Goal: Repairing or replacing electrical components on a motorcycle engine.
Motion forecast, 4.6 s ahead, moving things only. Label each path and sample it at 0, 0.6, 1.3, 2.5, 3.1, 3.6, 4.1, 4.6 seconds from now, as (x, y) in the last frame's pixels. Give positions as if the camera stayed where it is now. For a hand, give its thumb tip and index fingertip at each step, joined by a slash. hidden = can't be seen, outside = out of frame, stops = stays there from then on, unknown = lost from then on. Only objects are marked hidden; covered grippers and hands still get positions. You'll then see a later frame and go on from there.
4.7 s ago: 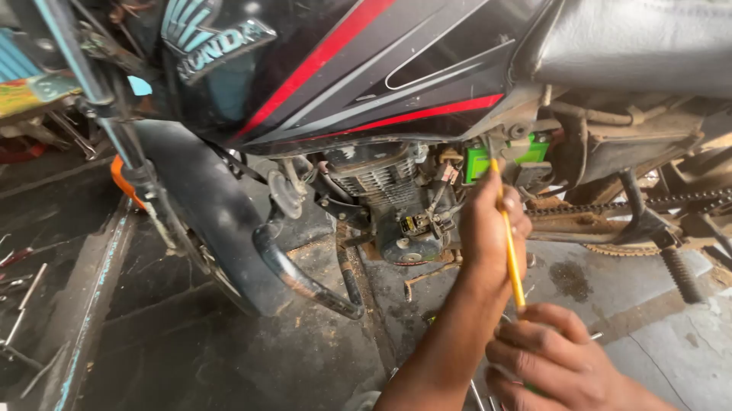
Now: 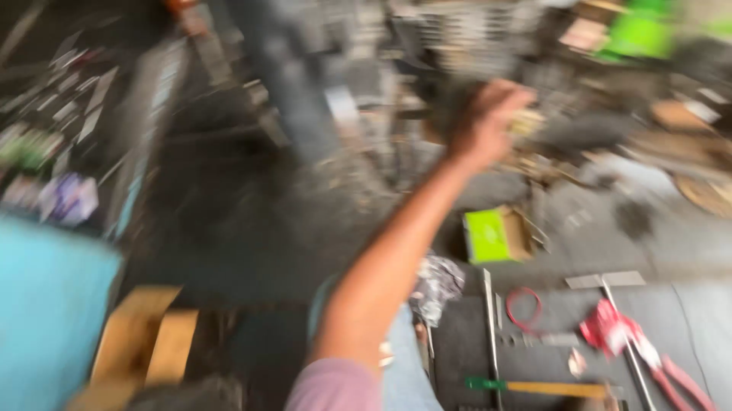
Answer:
red-handled pliers: (666, 371) (666, 371) (666, 371) (666, 371) (666, 371) (666, 371) (660, 358) (626, 368)
starter relay with yellow fuse and cables: (523, 121) (522, 119) (521, 118) (515, 105) (513, 112) stops
left hand: (505, 117)/(530, 95) (528, 123)/(538, 98) (524, 128)/(529, 102) (546, 112)/(535, 92) stops

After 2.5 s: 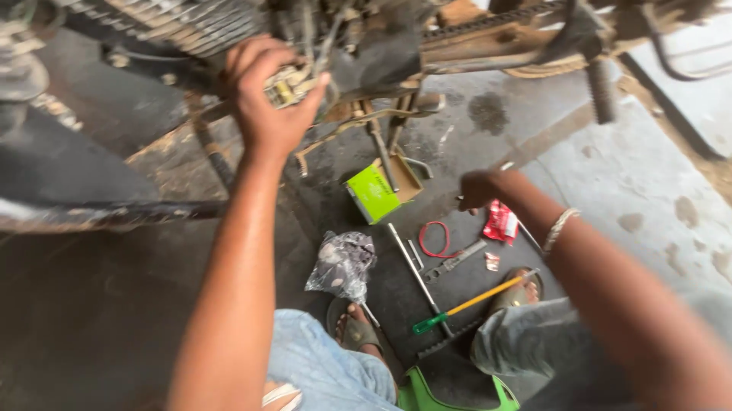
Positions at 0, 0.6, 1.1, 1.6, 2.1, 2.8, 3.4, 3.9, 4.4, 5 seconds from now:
red-handled pliers: (562, 225) (562, 225) (562, 225) (552, 214) (531, 239) (406, 316) (194, 204) (155, 94) (187, 103) (85, 66)
starter relay with yellow fuse and cables: (288, 86) (292, 92) (293, 93) (294, 95) (298, 95) (298, 71) (295, 79) (293, 87) stops
left hand: (322, 77)/(296, 64) (319, 76)/(298, 65) (323, 75)/(298, 67) (322, 76)/(296, 68) (324, 78)/(299, 72) (333, 72)/(308, 59) (337, 73)/(315, 62) (333, 75)/(307, 67) (328, 71)/(303, 62) (337, 76)/(303, 65)
right hand: (462, 207)/(477, 208) (447, 243)/(462, 225) (553, 226)/(563, 217) (554, 229)/(573, 215) (523, 223)/(536, 221) (453, 292)/(448, 280) (407, 239)/(367, 194) (379, 197)/(340, 167) (365, 191)/(337, 174) (346, 191)/(322, 211)

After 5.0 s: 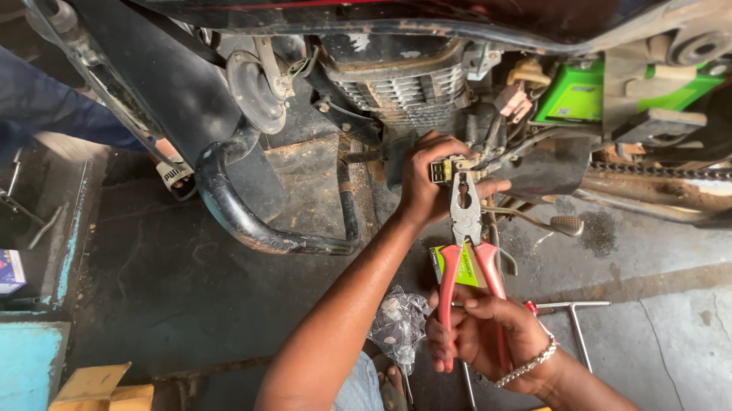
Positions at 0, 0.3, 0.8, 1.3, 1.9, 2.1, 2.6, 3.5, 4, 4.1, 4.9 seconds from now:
red-handled pliers: (468, 257) (464, 258) (472, 260) (481, 264) (460, 263) (461, 260) (472, 256) (496, 267) (541, 261) (549, 259) (498, 315)
starter relay with yellow fuse and cables: (448, 170) (448, 168) (449, 167) (444, 167) (440, 180) (440, 177) (443, 173) (456, 188) (460, 195) (461, 196) (454, 202)
left hand: (498, 186)/(470, 161) (492, 181)/(468, 167) (490, 186)/(468, 164) (483, 192)/(467, 170) (488, 192)/(465, 170) (487, 198)/(461, 173) (487, 199)/(462, 171) (492, 183)/(470, 165) (491, 188)/(477, 163) (492, 188)/(478, 164) (485, 200)/(472, 176)
right hand: (470, 304)/(434, 306) (462, 304)/(427, 306) (471, 304)/(435, 310) (493, 307)/(449, 314) (458, 316)/(416, 308) (460, 316)/(418, 316) (469, 316)/(431, 320) (486, 337)/(423, 305) (534, 316)/(466, 314) (533, 310)/(471, 316) (503, 351)/(494, 328)

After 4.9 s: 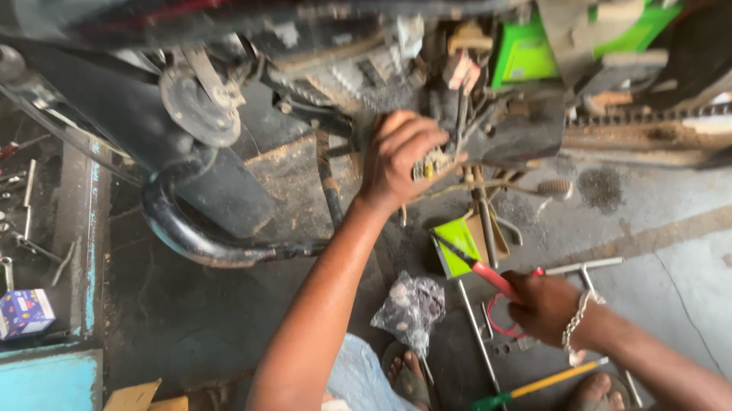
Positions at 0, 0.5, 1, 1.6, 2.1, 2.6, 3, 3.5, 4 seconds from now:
red-handled pliers: (486, 272) (522, 353) (545, 338) (513, 294) stops
starter relay with yellow fuse and cables: (430, 167) (420, 153) (423, 146) (422, 148) (420, 159) (431, 151) stops
short thin metal tool: (486, 321) (486, 321) (486, 321) hidden hidden hidden (483, 183) (464, 167) (463, 174)
left hand: (462, 158)/(443, 137) (458, 156)/(432, 132) (453, 154)/(430, 128) (458, 152)/(431, 137) (459, 157)/(429, 138) (463, 149)/(437, 135) (456, 146)/(442, 134) stops
right hand: (514, 308)/(503, 287) (566, 357)/(556, 347) (572, 337)/(583, 335) (493, 323)/(491, 319) (484, 320)/(486, 325) (464, 308)/(459, 302) (497, 197)/(498, 193) (475, 179)/(483, 177) (464, 184)/(471, 183)

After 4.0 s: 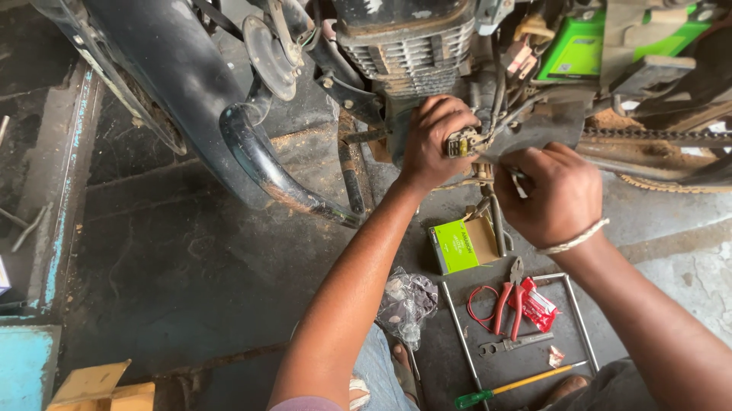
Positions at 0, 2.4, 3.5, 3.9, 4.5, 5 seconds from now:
starter relay with yellow fuse and cables: (463, 144) hidden hidden hidden hidden (431, 107)
left hand: (479, 142)/(474, 125) outside outside (314, 395)/(299, 377) (442, 248)/(435, 224) (441, 225)/(435, 210)

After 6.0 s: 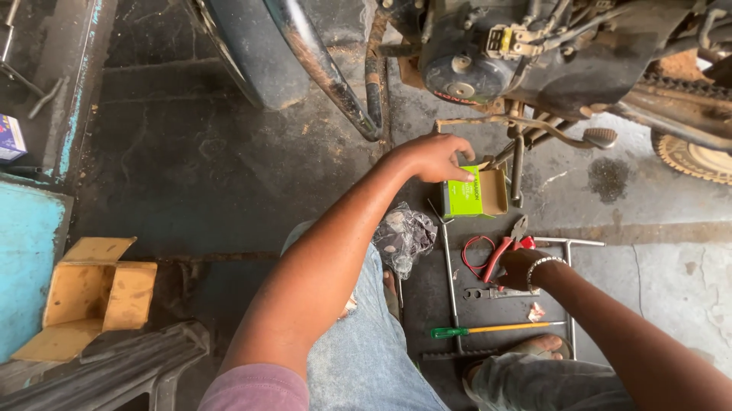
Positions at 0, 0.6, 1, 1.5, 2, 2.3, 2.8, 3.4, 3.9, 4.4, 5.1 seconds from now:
left hand: (471, 181)/(468, 156) (486, 111)/(472, 114) (487, 113)/(481, 110) (477, 113)/(476, 96) (485, 107)/(470, 59) (446, 66)/(454, 41) (498, 102)/(460, 30) (525, 72)/(509, 17) (534, 63)/(529, 47) (498, 129)/(487, 107) (498, 208)/(530, 137)
right hand: (498, 284)/(508, 278) (496, 275)/(498, 274) (497, 269)/(505, 276) (496, 263)/(504, 255) (534, 167)/(520, 175) (717, 91)/(615, 77) (595, 141)/(676, 67) (572, 162)/(638, 86) (537, 175)/(558, 128) (514, 179)/(521, 136) (509, 192)/(519, 158)

